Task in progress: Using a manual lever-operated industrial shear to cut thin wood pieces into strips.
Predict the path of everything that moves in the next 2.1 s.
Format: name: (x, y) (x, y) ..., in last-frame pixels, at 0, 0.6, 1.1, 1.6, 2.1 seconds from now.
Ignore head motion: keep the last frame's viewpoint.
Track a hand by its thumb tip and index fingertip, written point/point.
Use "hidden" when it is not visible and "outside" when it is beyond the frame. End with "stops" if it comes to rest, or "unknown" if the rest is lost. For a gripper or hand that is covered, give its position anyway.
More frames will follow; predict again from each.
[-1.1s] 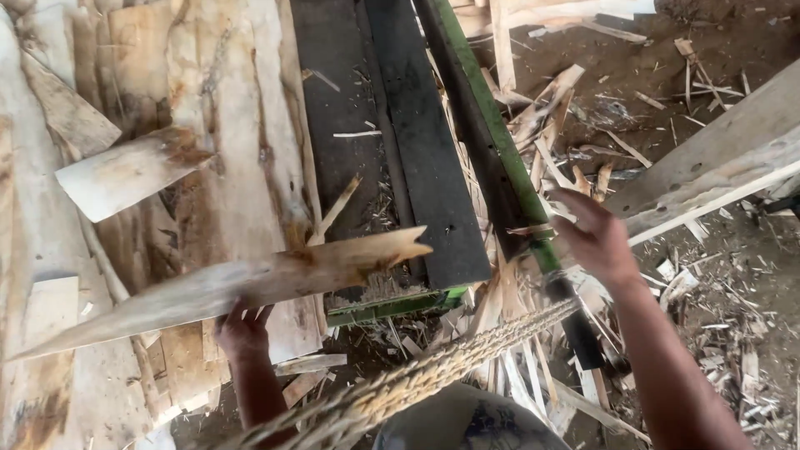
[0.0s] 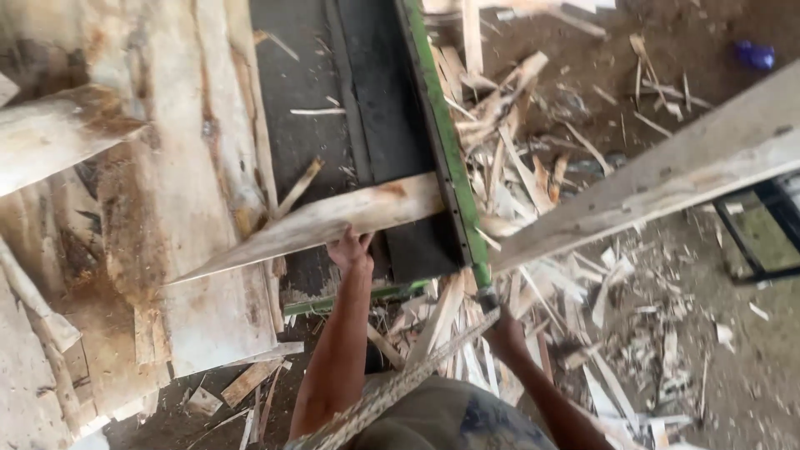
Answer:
long pointed wood veneer strip: (335, 221) (388, 230) (379, 235) (369, 196) (370, 193)
green shear lever blade with handle: (446, 156) (468, 150) (471, 152) (463, 155) (464, 152)
left hand: (348, 225)/(337, 222) (360, 257)/(331, 231) (346, 324)/(346, 324) (302, 212)/(291, 197) (298, 208)/(290, 187)
right hand: (488, 323)/(496, 304) (517, 329)/(523, 305) (516, 330)/(524, 296) (517, 335)/(525, 297) (528, 312)/(518, 293)

